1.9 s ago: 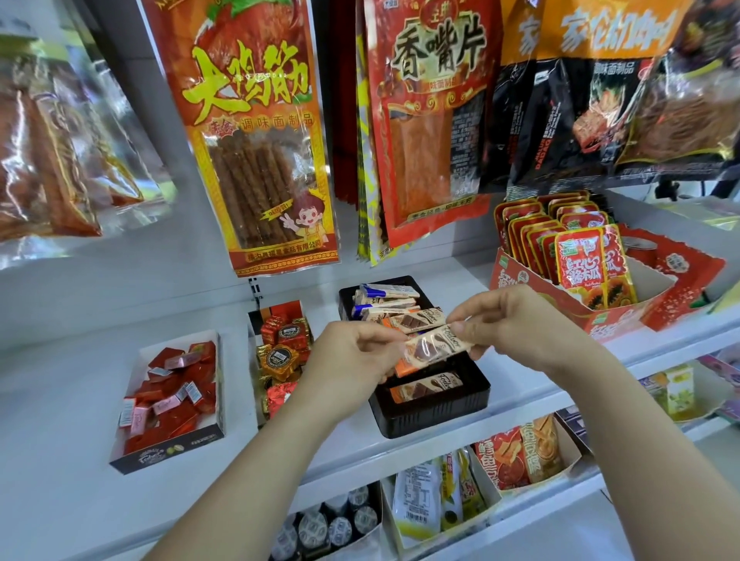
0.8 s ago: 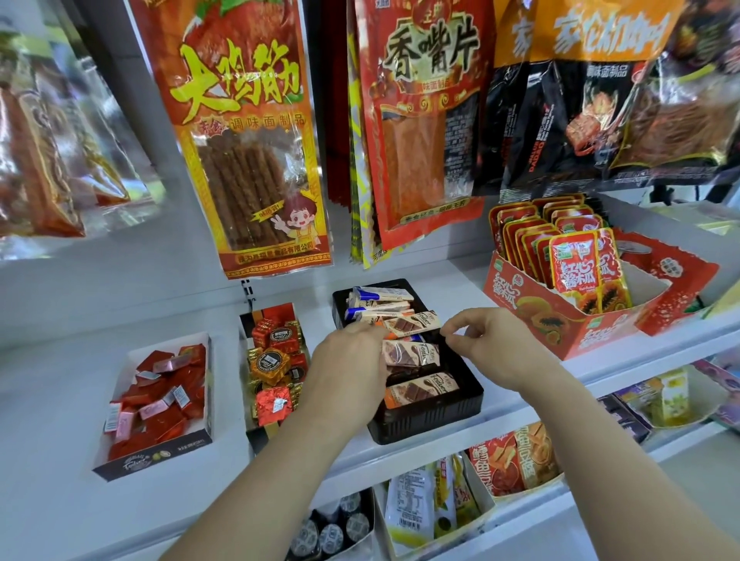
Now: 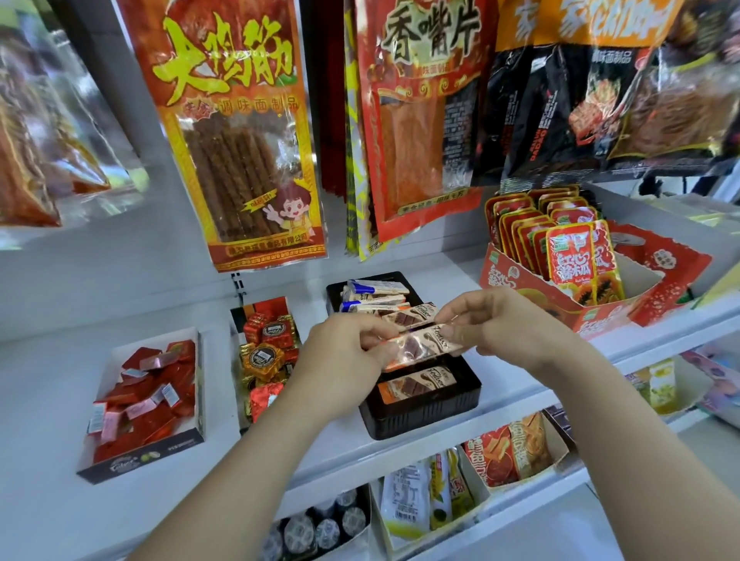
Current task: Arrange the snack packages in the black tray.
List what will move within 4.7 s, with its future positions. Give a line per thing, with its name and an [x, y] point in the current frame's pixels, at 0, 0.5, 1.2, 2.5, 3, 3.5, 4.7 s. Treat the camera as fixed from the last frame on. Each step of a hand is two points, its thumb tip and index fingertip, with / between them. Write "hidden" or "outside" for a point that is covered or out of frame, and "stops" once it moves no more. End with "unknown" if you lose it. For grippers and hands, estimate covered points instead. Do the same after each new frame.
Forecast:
orange-ended chocolate bar: [419, 346] [419, 378] [435, 380] stops
orange-ended chocolate bar: [408, 316] [408, 316] [408, 316] [447, 294] [458, 305] [447, 307] [409, 356]
left hand: [398, 339]/[404, 331] [390, 363]/[401, 359] [448, 397]/[437, 366] [397, 345]/[405, 349] [379, 327]/[382, 330] [416, 289]/[415, 280] [400, 344]/[406, 331]
right hand: [443, 333]/[437, 329] [441, 359]/[433, 359] [451, 367]/[457, 369] [458, 300]/[453, 291] [468, 315]/[469, 299] [460, 322]/[451, 298] [428, 335]/[421, 328]

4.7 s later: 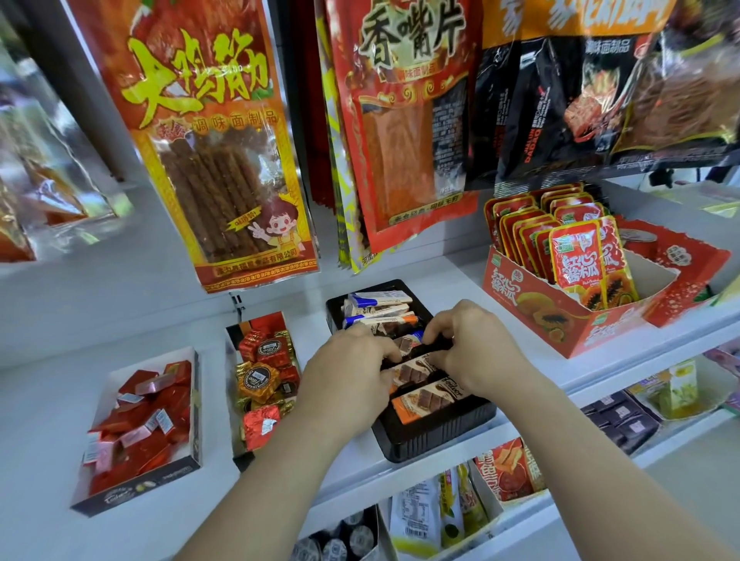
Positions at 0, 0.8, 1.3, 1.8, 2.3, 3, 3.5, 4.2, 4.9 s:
orange-ended chocolate bar: hidden [372, 313] [404, 313] [406, 319] [418, 344] [413, 368] [423, 380] stops
left hand: [399, 359]/[405, 344] [360, 304]/[361, 295] [377, 323]/[383, 306] [413, 331]/[407, 316] [388, 341]/[397, 329] [399, 351]/[400, 349] [404, 360]/[402, 372] [386, 328]/[384, 319] [372, 289]/[370, 274]
right hand: [429, 347]/[421, 340] [433, 329]/[422, 324] [418, 306]/[421, 285] [407, 310]/[407, 299] [432, 329]/[421, 320] [430, 343]/[418, 345] [434, 407]/[418, 350] [427, 325]/[412, 300] [416, 302]/[411, 302]

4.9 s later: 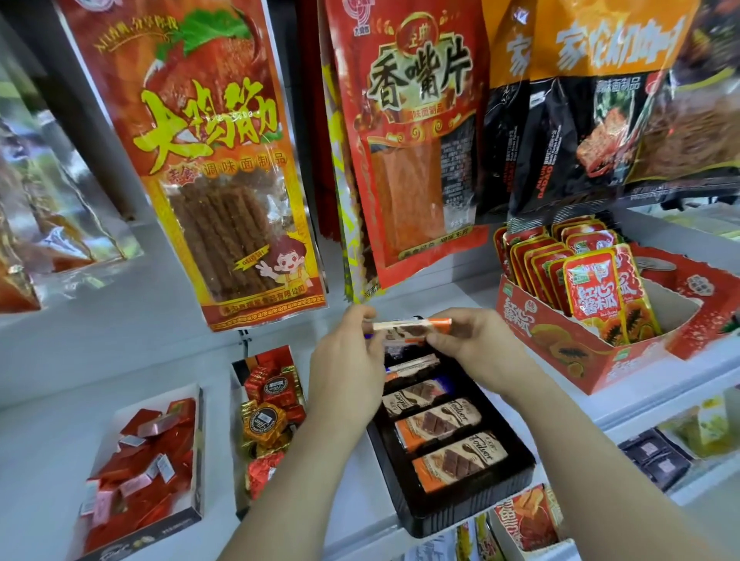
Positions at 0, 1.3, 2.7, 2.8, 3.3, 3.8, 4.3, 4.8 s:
orange-ended chocolate bar: [407, 327] [457, 361] [417, 354] [414, 358] [407, 365] [408, 371] hidden hidden
blue-ended chocolate bar: [399, 332] [411, 351] [467, 350] [465, 345] [463, 331] [458, 343] [437, 335] [427, 358]
orange-ended chocolate bar: [416, 326] [442, 339] [470, 335] [473, 335] [474, 330] [485, 339] [465, 346] [483, 346]
left hand: [381, 324]/[378, 308] [408, 328]/[406, 326] [411, 348]/[419, 348] [394, 346]/[412, 343] [383, 348]/[391, 353] [375, 366]/[394, 363] [450, 355]/[428, 334] [412, 367]/[411, 347]
right hand: [427, 336]/[422, 337] [436, 331]/[444, 332] [444, 322]/[442, 330] [442, 333]/[448, 326] [460, 339]/[455, 344] [447, 344]/[447, 335] [426, 332]/[423, 332] [452, 352]/[454, 343]

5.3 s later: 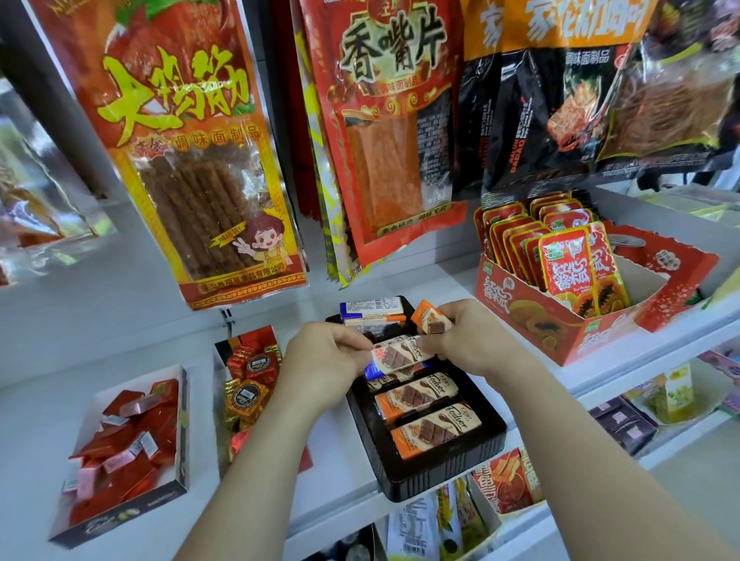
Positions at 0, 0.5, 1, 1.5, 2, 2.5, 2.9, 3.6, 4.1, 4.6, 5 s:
blue-ended chocolate bar: [398, 355] [384, 336] [395, 313] [401, 358] [399, 367] stops
orange-ended chocolate bar: [435, 324] [418, 314] [432, 312] [441, 320] [422, 306] [402, 322] [394, 318] [386, 339] [389, 348] stops
left hand: [370, 350]/[377, 345] [370, 308]/[378, 301] [391, 341]/[390, 318] [370, 357]/[399, 331] [379, 336]/[395, 334] [366, 301]/[378, 304] [357, 315]/[359, 306] [368, 327]/[369, 323] [373, 349]/[377, 345] [364, 317]/[362, 295] [355, 318]/[368, 298]
right hand: [417, 340]/[422, 339] [391, 342]/[395, 324] [394, 316]/[393, 313] [429, 346]/[430, 344] [414, 316]/[406, 311] [410, 292]/[402, 325] [429, 307]/[428, 312] [412, 330]/[399, 322] [421, 339]/[406, 339] [403, 333]/[397, 304] [404, 320]/[394, 286]

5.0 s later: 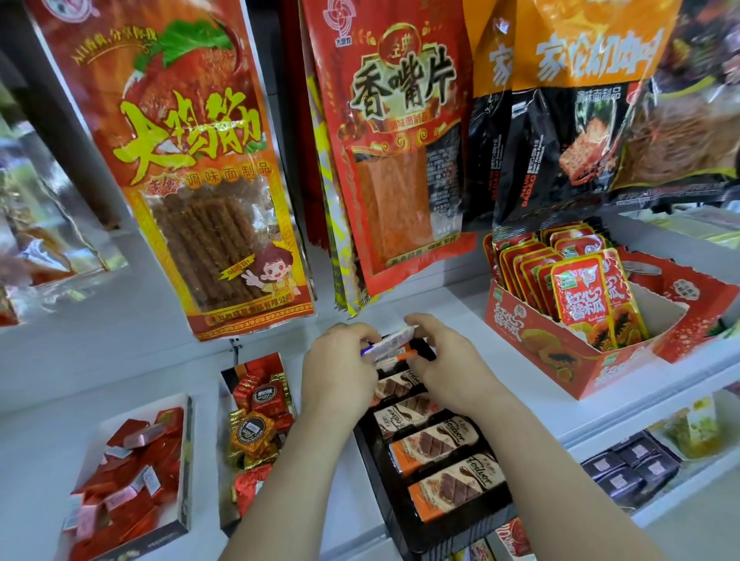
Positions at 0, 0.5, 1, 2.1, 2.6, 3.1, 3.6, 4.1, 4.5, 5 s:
blue-ended chocolate bar: [388, 344] [415, 335] [429, 359] [416, 382] [409, 397] [410, 407] stops
orange-ended chocolate bar: hidden hidden hidden [384, 357] [384, 357] [384, 357] [390, 352] [392, 355] [388, 338] [389, 364]
orange-ended chocolate bar: hidden hidden hidden hidden [384, 363] [384, 363] [390, 357] [392, 359] [390, 345] [380, 361]
left hand: [363, 347]/[376, 326] [388, 350]/[390, 333] [378, 345]/[400, 343] [397, 379]/[406, 371] [407, 410]/[400, 374] [402, 409]/[398, 386] [387, 346]/[384, 341] [385, 354]/[378, 347] [386, 336]/[387, 322] [387, 354]/[382, 360]
right hand: [413, 350]/[403, 314] [427, 328]/[424, 322] [435, 353]/[428, 331] [442, 359]/[446, 362] [434, 381]/[437, 383] [433, 391]/[437, 381] [414, 355]/[410, 333] [415, 358]/[398, 334] [409, 340]/[405, 308] [407, 354]/[399, 337]

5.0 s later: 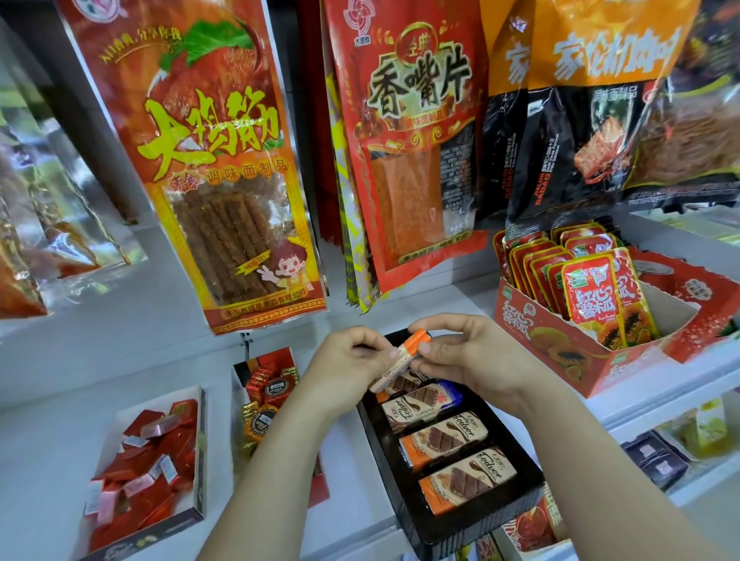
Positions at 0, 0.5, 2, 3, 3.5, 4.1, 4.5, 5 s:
black plastic tray: [442, 437] [442, 437] [442, 437] [442, 437] [441, 438] [444, 436] [438, 426] [450, 385]
orange-ended chocolate bar: [467, 480] [467, 480] [467, 480] [467, 480] [466, 480] [464, 480] [468, 469] [477, 420]
orange-ended chocolate bar: [443, 440] [443, 440] [443, 440] [443, 440] [442, 439] [446, 442] [449, 434] [459, 392]
orange-ended chocolate bar: [401, 384] [401, 384] [401, 384] [401, 384] [412, 381] [418, 394] [420, 391] [434, 355]
blue-ended chocolate bar: [420, 405] [420, 405] [420, 405] [420, 405] [420, 404] [429, 405] [429, 401] [441, 364]
orange-ended chocolate bar: [400, 360] [444, 342] [427, 350] [396, 343] [398, 355] [400, 367] [403, 363] [418, 334]
orange-ended chocolate bar: [391, 356] [383, 347] [415, 353] [396, 348] hidden hidden hidden hidden
left hand: [397, 350]/[393, 356] [384, 353]/[384, 329] [436, 364]/[427, 358] [379, 349]/[377, 323] [379, 355]/[375, 329] [466, 535]/[410, 384] [466, 532]/[422, 401] [472, 458]/[437, 379]
right hand: [418, 350]/[409, 333] [458, 321]/[455, 323] [448, 332]/[438, 335] [447, 327]/[447, 346] [444, 355]/[432, 351] [483, 483]/[448, 372] [502, 518]/[454, 369] [506, 454]/[478, 351]

